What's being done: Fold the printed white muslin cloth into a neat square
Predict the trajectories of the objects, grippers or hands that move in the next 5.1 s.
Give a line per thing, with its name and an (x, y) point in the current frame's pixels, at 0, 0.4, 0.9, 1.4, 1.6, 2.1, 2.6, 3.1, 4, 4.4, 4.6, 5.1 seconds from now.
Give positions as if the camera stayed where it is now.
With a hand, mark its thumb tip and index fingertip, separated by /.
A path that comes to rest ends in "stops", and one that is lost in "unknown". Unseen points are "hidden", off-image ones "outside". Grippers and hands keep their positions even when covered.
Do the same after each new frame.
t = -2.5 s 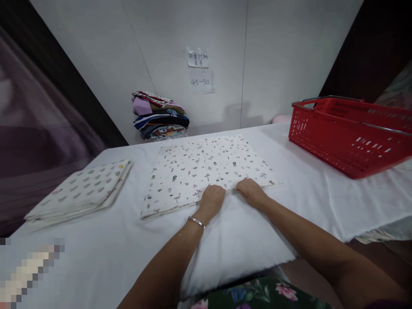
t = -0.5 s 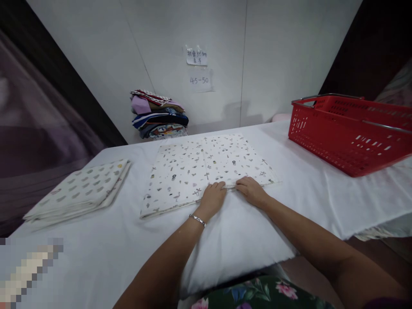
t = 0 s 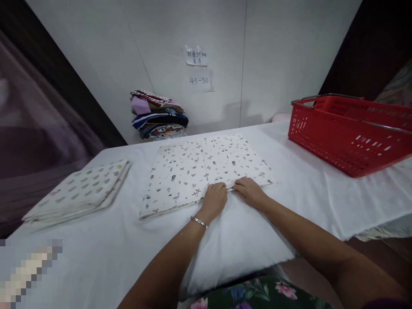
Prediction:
left hand: (224, 192)/(227, 192) (225, 192)/(227, 194) (224, 195)/(227, 197) (229, 191)/(231, 192) (229, 191)/(230, 193) (228, 191)/(230, 192) (228, 191)/(231, 192) (230, 194)/(234, 194) stops
right hand: (235, 191)/(234, 190) (238, 190)/(237, 193) (239, 190)/(239, 193) (239, 190)/(237, 191) (246, 188)/(242, 188) (280, 178)/(277, 179) (274, 181)/(278, 183) (278, 177)/(277, 175) (251, 187)/(248, 187) stops

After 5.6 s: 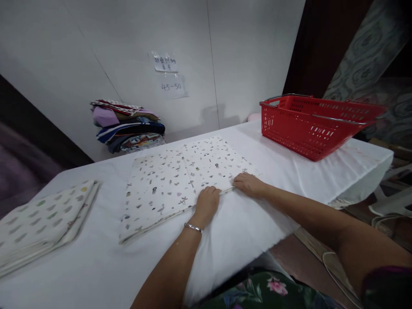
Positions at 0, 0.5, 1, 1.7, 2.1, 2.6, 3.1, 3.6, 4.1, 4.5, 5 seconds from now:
printed white muslin cloth: (183, 176) (184, 176) (184, 176) (183, 176) (183, 178) (183, 177) (193, 175) stops
left hand: (217, 195)/(220, 193) (217, 195)/(220, 193) (217, 195)/(220, 193) (228, 188)/(231, 187) (227, 189)/(231, 188) (227, 189)/(231, 188) (236, 191)/(238, 191) (217, 197)/(220, 196) (193, 207)/(197, 205) (192, 204)/(197, 200) (200, 205)/(202, 205)
right hand: (235, 186)/(233, 187) (235, 184)/(233, 185) (234, 186)/(233, 187) (234, 185)/(231, 184) (258, 170)/(257, 169) (256, 173)/(259, 173) (258, 171)/(256, 164) (237, 192)/(231, 185) (233, 193)/(225, 187) (215, 200)/(209, 196) (210, 197)/(207, 197)

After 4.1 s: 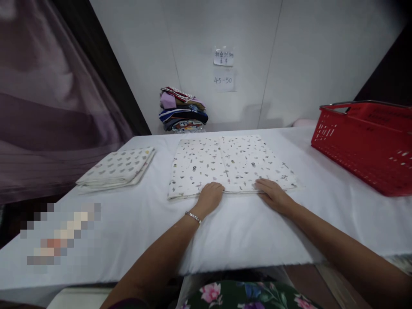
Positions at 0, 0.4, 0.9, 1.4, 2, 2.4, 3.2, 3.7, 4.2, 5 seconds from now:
left hand: (220, 192)/(224, 192) (221, 189)/(225, 187) (227, 193)/(228, 193) (227, 194)/(229, 198) (226, 192)/(228, 195) (227, 194)/(230, 196) (227, 196)/(228, 200) (228, 197)/(230, 196) (225, 195)/(225, 194) (204, 196)/(210, 196)
right hand: (261, 193)/(254, 185) (242, 193)/(237, 188) (238, 189)/(235, 188) (238, 192)/(233, 190) (242, 193)/(238, 193) (242, 194)/(240, 197) (242, 196)/(239, 197) (243, 195)/(238, 194) (231, 193)/(230, 194) (231, 193)/(230, 194)

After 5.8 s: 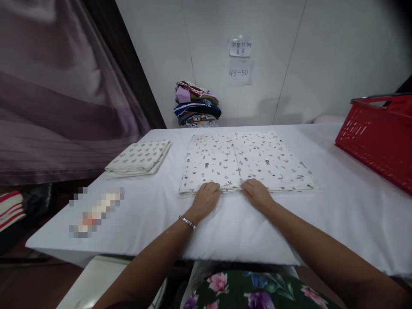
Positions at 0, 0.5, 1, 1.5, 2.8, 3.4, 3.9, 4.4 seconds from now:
left hand: (217, 193)/(218, 197) (218, 193)/(221, 193) (217, 192)/(222, 192) (227, 192)/(227, 189) (226, 191)/(228, 190) (222, 190)/(226, 191) (219, 192)/(226, 190) (209, 192)/(216, 183)
right hand: (243, 189)/(241, 189) (243, 190)/(241, 190) (243, 190)/(241, 191) (243, 190)/(241, 190) (243, 190)/(240, 190) (243, 190)/(240, 190) (239, 191)/(234, 188) (227, 192)/(223, 189)

